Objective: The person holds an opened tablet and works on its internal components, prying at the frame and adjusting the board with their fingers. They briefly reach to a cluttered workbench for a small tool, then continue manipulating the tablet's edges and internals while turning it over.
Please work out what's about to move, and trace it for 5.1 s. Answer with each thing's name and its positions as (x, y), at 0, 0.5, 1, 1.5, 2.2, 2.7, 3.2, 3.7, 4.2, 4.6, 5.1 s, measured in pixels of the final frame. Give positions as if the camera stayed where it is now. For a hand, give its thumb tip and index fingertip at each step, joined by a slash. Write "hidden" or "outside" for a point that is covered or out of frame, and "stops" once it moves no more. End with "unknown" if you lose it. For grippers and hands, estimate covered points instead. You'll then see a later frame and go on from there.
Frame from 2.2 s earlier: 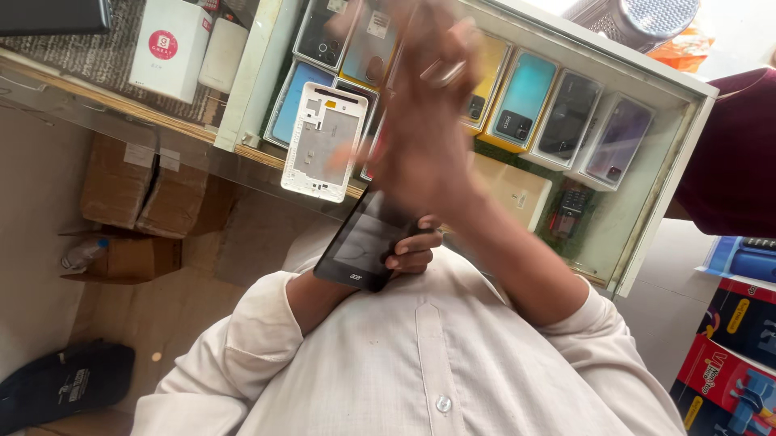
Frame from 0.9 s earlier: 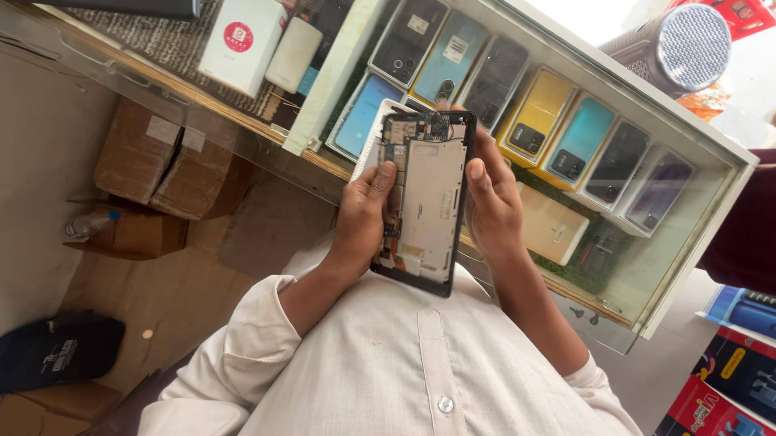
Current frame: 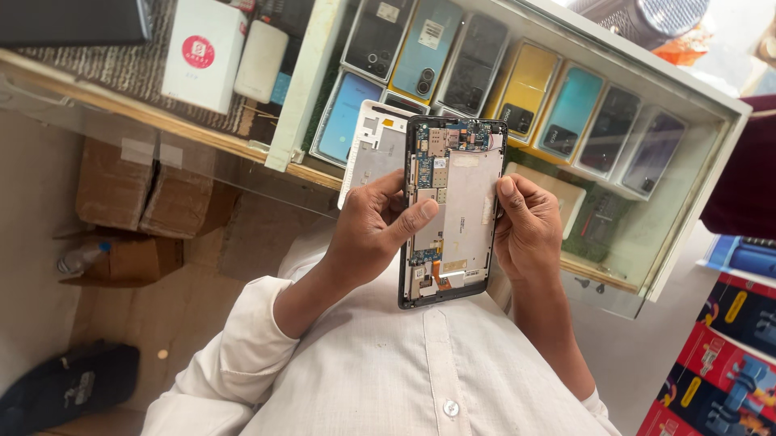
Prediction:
opened black Acer tablet: (452, 208) (476, 206) (485, 197) (498, 193) (499, 184) (533, 204) (524, 207) (515, 194) (516, 191) (520, 188) (521, 182)
white tablet back cover: (376, 151) (376, 151) (376, 151) (376, 151) (376, 151) (376, 151) (376, 151) (383, 148) (378, 137) (383, 134) (398, 127)
left hand: (433, 206)/(439, 188) (474, 235)/(460, 221) (470, 217)/(468, 198) (454, 194)/(447, 183) (500, 253)/(501, 214) (409, 214)/(411, 201) (347, 180)/(332, 180) (342, 150)/(333, 137) (345, 121)/(341, 123) (367, 135)/(361, 123) (388, 153)/(384, 139)
right hand: (510, 181)/(490, 187) (503, 199)/(494, 171) (516, 196)/(507, 172) (521, 207)/(527, 184) (505, 203)/(473, 159) (543, 204)/(536, 168) (534, 201)/(526, 171) (526, 187)/(518, 163) (527, 186)/(520, 161) (530, 182)/(523, 159) (531, 175)/(525, 154)

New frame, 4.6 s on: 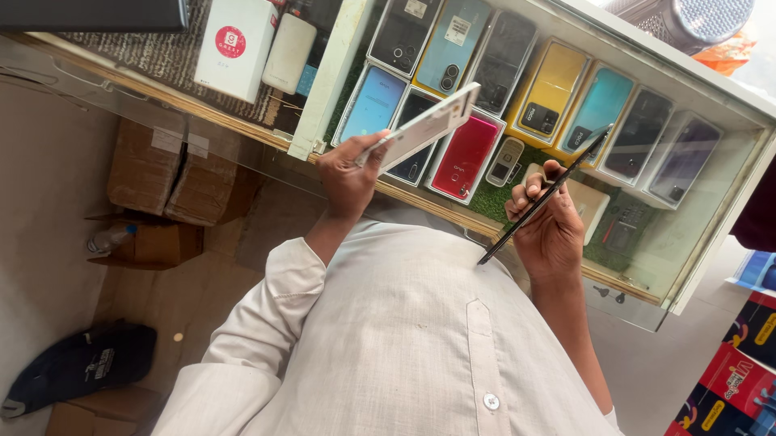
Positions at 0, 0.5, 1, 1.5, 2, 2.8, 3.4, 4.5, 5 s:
opened black Acer tablet: (546, 195) (547, 189) (547, 191) (537, 200) (522, 190) (537, 186) (540, 197) (538, 208) (540, 207)
white tablet back cover: (416, 131) (430, 122) (446, 130) (431, 148) (434, 169) (441, 178) (444, 183) (450, 176) (451, 175)
left hand: (393, 134)/(388, 122) (413, 153)/(411, 139) (427, 157)/(425, 141) (401, 134)/(400, 132) (404, 151)/(404, 146) (408, 152)/(415, 152) (410, 158)/(418, 159) (416, 160)/(430, 153) (410, 158)/(427, 151)
right hand: (555, 189)/(550, 166) (557, 182)/(552, 161) (558, 185)/(552, 163) (554, 186)/(544, 166) (542, 185)/(528, 169) (554, 179)/(539, 159) (553, 181)/(533, 165) (550, 185)/(524, 172) (550, 186)/(524, 173)

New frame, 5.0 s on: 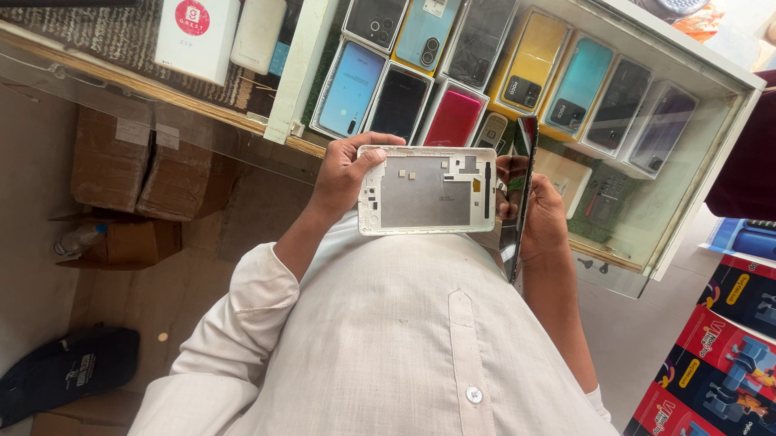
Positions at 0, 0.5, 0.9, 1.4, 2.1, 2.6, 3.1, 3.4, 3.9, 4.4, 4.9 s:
opened black Acer tablet: (519, 196) (516, 195) (515, 193) (512, 196) (511, 198) (511, 198) (509, 199) (509, 199) (512, 198) (513, 199) (539, 210)
left hand: (385, 154)/(402, 145) (388, 149)/(399, 143) (386, 150)/(399, 136) (389, 145)/(394, 136) (409, 148)/(396, 149) (412, 149)/(388, 142) (414, 142)/(382, 140) (415, 144)/(384, 141) (405, 139)/(389, 144) (396, 145)/(400, 148) (409, 181)/(414, 173)
right hand: (528, 175)/(502, 162) (527, 173)/(502, 161) (527, 170)/(502, 158) (526, 172)/(498, 162) (526, 175)/(500, 162) (525, 173)/(500, 162) (524, 174)/(498, 161) (524, 173)/(498, 161) (525, 174)/(500, 162) (527, 174)/(501, 164) (563, 186)/(518, 173)

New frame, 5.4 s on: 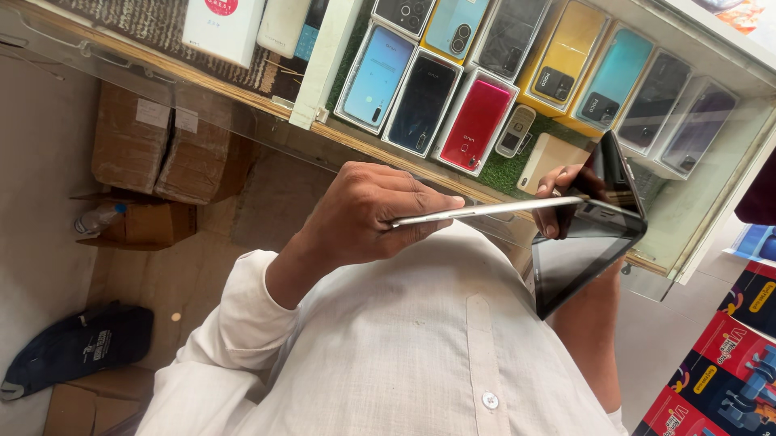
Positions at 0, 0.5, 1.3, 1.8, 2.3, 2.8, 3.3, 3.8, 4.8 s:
opened black Acer tablet: (589, 225) (561, 210) (542, 216) (551, 216) (542, 221) (538, 218) (537, 222) (535, 218) (535, 215)
white tablet back cover: (487, 211) (476, 188) (472, 192) (486, 194) (491, 195) (451, 174) (424, 171) (419, 171) (414, 161)
left hand: (448, 221)/(456, 205) (419, 168)/(426, 160) (417, 165)/(421, 161) (439, 187)/(444, 177) (415, 162)/(421, 159) (388, 140)/(390, 144) (375, 136)/(378, 140) (376, 135)/(375, 143) (368, 131)/(352, 97)
right hand: (613, 203)/(561, 182) (589, 182)/(556, 166) (565, 186)/(540, 175) (573, 186)/(550, 171) (566, 186)/(542, 176) (561, 189)/(535, 175) (560, 190)/(532, 177) (562, 185)/(542, 176) (563, 186)/(541, 173)

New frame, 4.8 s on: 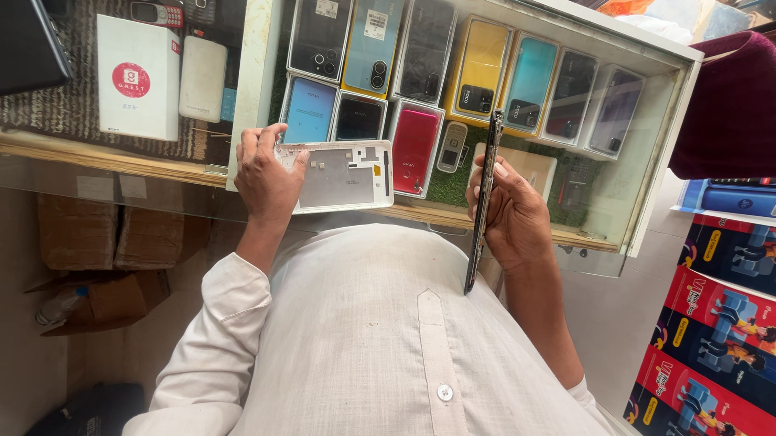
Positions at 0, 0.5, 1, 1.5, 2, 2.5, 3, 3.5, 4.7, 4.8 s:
opened black Acer tablet: (484, 200) (487, 195) (483, 203) (491, 204) (495, 200) (466, 159) (415, 201) (385, 124) (345, 121) (344, 123)
white tablet back cover: (332, 177) (258, 157) stops
left hand: (310, 150)/(286, 120) (305, 141)/(297, 127) (435, 172)/(448, 160) (451, 183)/(462, 170) (440, 166)/(449, 148) (460, 138)/(467, 121) (444, 162)/(442, 151) (245, 111)/(355, 95) (370, 183)/(367, 142) (372, 183)/(367, 145)
right hand: (502, 167)/(481, 158) (510, 169)/(492, 164) (519, 182)/(503, 165) (528, 194)/(523, 175) (531, 199)/(539, 173) (525, 179)/(527, 134) (504, 174)/(487, 158) (473, 182)/(466, 150) (450, 202)/(448, 190) (450, 202)/(448, 191)

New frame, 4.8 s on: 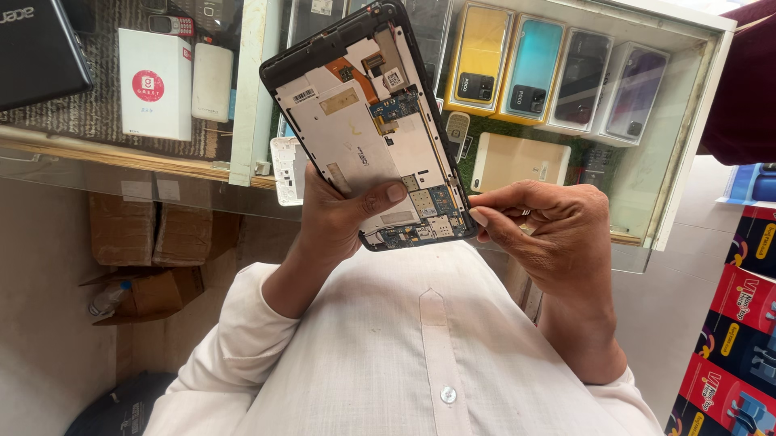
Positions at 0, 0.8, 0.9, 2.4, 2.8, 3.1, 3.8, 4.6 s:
right hand: (479, 208)/(476, 197) (474, 212)/(472, 207) (472, 214)/(470, 208) (480, 214)/(473, 205) (478, 213)/(469, 208) (476, 217)/(467, 210) (473, 215)/(472, 208) (478, 199)/(477, 192)

